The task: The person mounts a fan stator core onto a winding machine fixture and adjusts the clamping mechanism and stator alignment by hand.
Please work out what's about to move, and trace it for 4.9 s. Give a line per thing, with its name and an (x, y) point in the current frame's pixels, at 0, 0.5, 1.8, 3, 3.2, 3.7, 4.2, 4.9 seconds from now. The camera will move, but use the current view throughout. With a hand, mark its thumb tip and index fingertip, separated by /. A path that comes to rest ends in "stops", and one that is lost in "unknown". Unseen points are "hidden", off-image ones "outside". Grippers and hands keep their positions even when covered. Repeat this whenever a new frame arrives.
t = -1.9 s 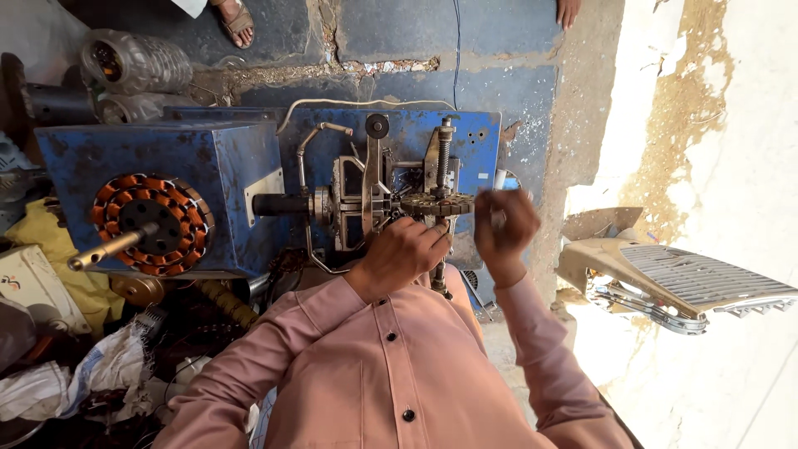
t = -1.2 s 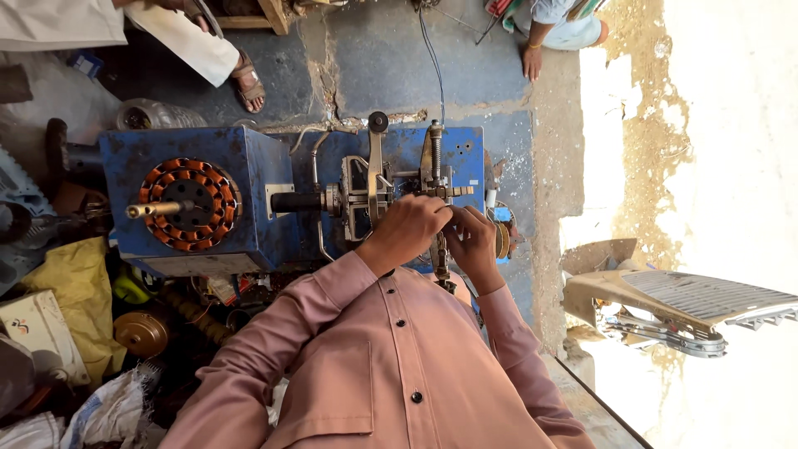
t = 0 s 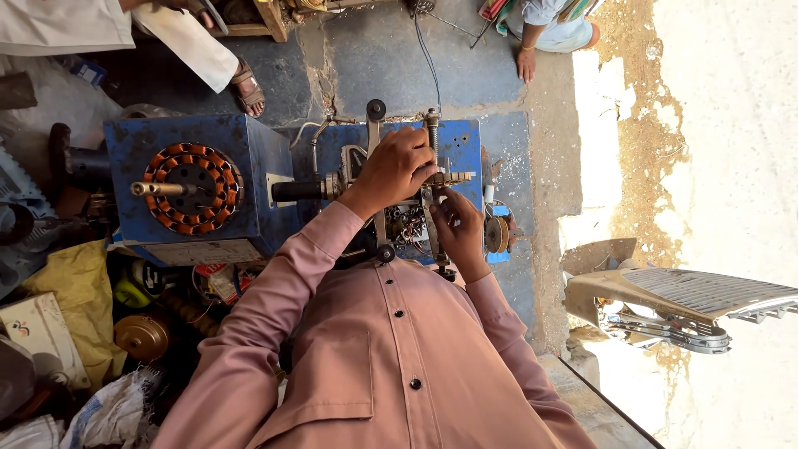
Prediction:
metal clamp arm with black knobs: (379, 212) (379, 212) (379, 212) (394, 200) (391, 194) stops
left hand: (436, 170)/(427, 164) (426, 146)/(419, 147) (438, 159)/(430, 156) (412, 117)/(411, 119) (410, 115)/(410, 117) (411, 115)/(409, 118) (413, 112)/(412, 115) (417, 111)/(413, 115)
right hand: (432, 206)/(439, 191) (451, 161)/(444, 157) (440, 188)/(438, 194) (473, 167)/(476, 172) (458, 163)/(458, 165) (452, 170)/(458, 170) (455, 183)/(457, 181) (457, 173)/(462, 164)

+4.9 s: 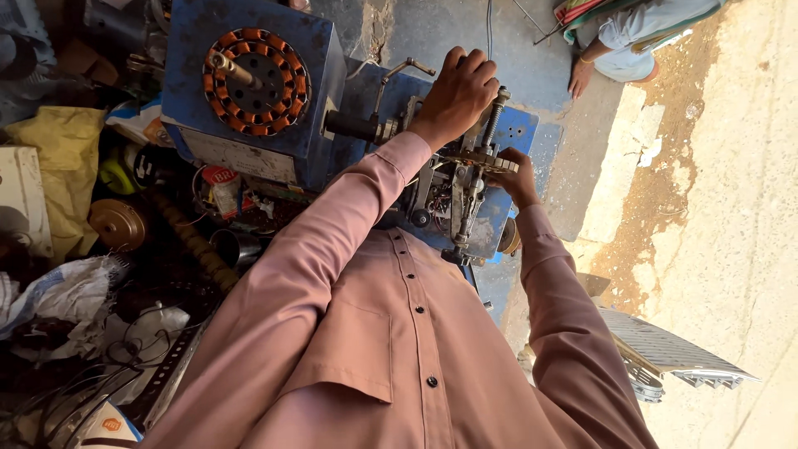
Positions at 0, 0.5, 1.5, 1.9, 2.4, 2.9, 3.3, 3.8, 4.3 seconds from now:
slotted metal fan stator core: (483, 160) (469, 159) (472, 162) (461, 164) stops
left hand: (489, 90)/(483, 94) (488, 90)/(482, 94) (497, 122)/(502, 90) (57, 71)/(59, 50) (94, 86)/(111, 83) (312, 208)/(317, 205) (293, 203)/(319, 213) (317, 203)/(327, 200) (319, 206)/(331, 208)
right hand: (487, 170)/(494, 163) (492, 160)/(476, 152) (513, 125)/(484, 131) (490, 116)/(469, 130) (473, 121)/(468, 128) (458, 135)/(461, 130) (456, 136)/(461, 131) (456, 138)/(466, 117) (457, 138)/(467, 116)

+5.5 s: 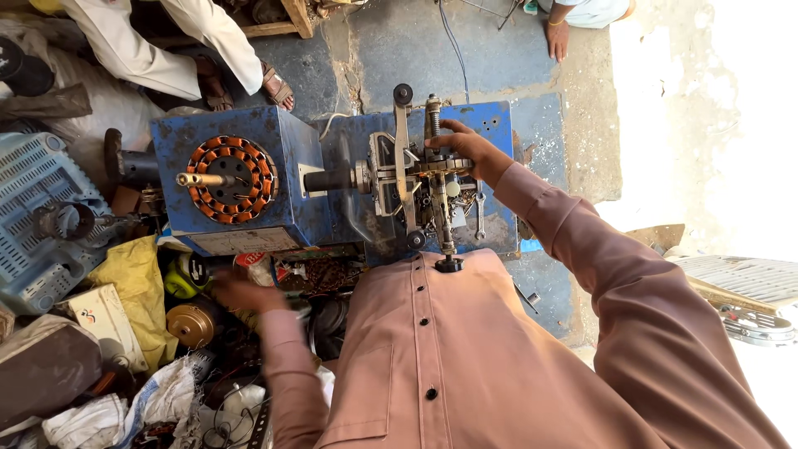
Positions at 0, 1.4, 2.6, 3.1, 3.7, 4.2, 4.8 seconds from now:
left hand: (216, 273)/(230, 268) (172, 201)/(186, 198) (174, 201)/(188, 196) (175, 200)/(188, 198) (193, 199)/(203, 196) (194, 200)/(213, 202) (196, 199)/(214, 199)

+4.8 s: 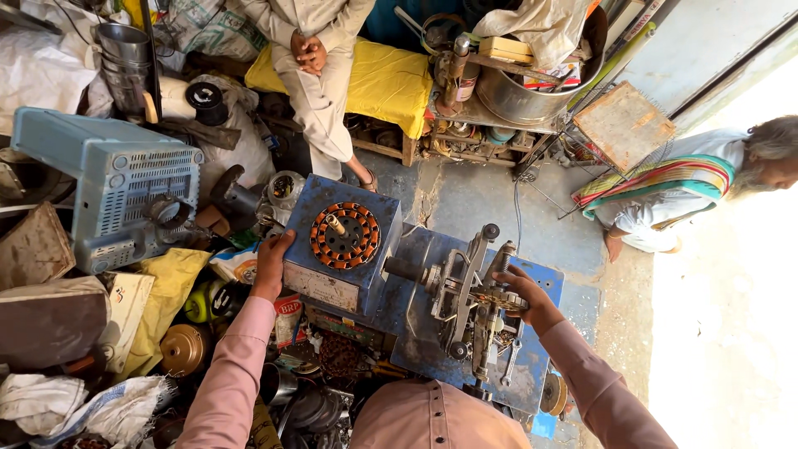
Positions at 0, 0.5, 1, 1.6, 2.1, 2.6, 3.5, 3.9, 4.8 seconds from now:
slotted metal fan stator core: (496, 297) (502, 299) (538, 302) (491, 296) stops
left hand: (290, 232)/(298, 239) (294, 233)/(300, 235) (299, 235)/(301, 237) (285, 229)/(288, 228) (275, 224)/(283, 229) stops
right hand: (498, 277)/(504, 265) (501, 278)/(509, 268) (542, 279)/(536, 268) (492, 275)/(502, 267) stops

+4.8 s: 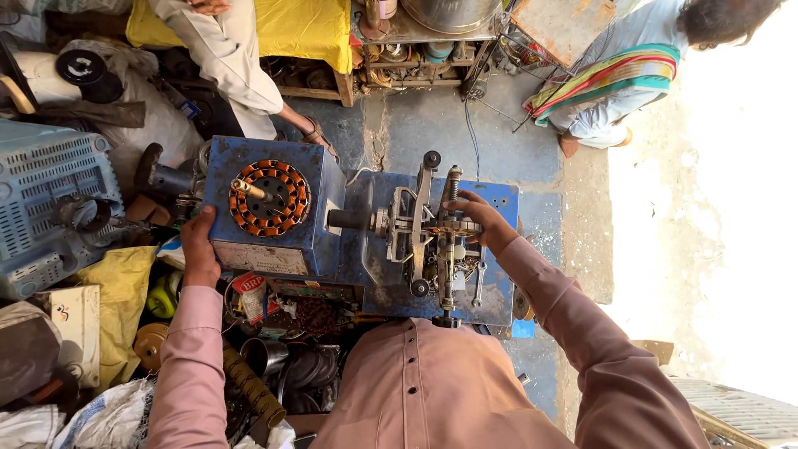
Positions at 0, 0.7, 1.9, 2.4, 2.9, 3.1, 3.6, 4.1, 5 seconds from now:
left hand: (208, 209)/(219, 214) (209, 210)/(217, 215) (207, 210)/(217, 217) (206, 210)/(218, 213) (205, 210)/(217, 212) (204, 210)/(217, 211) (205, 210)/(214, 213) (201, 218)/(202, 216) (222, 211)/(223, 208)
right hand: (447, 205)/(459, 191) (447, 204)/(459, 190) (448, 206)/(457, 192) (448, 207)/(456, 192) (447, 206)/(456, 192) (447, 204)/(456, 191) (448, 202)/(455, 189) (450, 202)/(455, 191) (485, 191)/(492, 191)

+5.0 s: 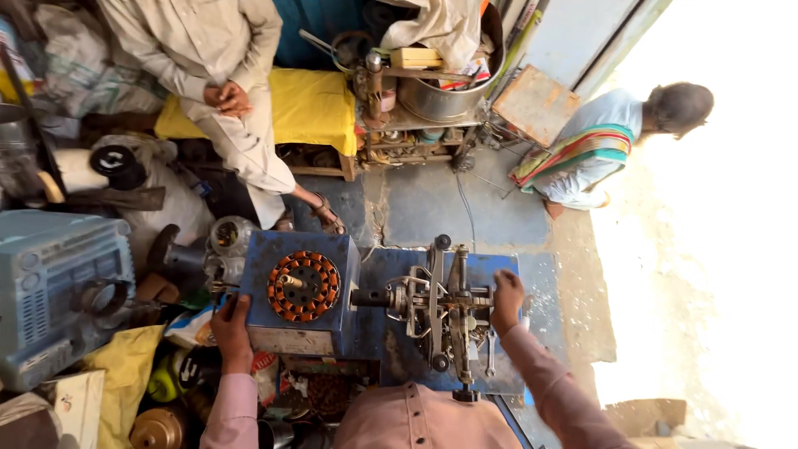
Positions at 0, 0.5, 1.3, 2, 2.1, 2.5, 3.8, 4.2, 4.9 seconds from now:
slotted metal fan stator core: (464, 301) (473, 314) (472, 308) (476, 300) (474, 297) (474, 300) (468, 298) (480, 299) (494, 304)
left hand: (243, 298)/(243, 293) (234, 333)/(203, 325) (444, 323)/(447, 313) (472, 319)/(469, 316) (473, 315)/(470, 313) (477, 317)/(468, 322) (465, 326)/(468, 314) (460, 330)/(469, 320) (487, 308)/(489, 306)
right hand: (491, 268)/(497, 266) (455, 323)/(490, 293) (473, 318)/(488, 301) (477, 317)/(493, 293) (479, 315)/(486, 295) (481, 310)/(486, 290) (478, 308)/(476, 292) (479, 322)/(476, 313) (486, 319)/(483, 320)

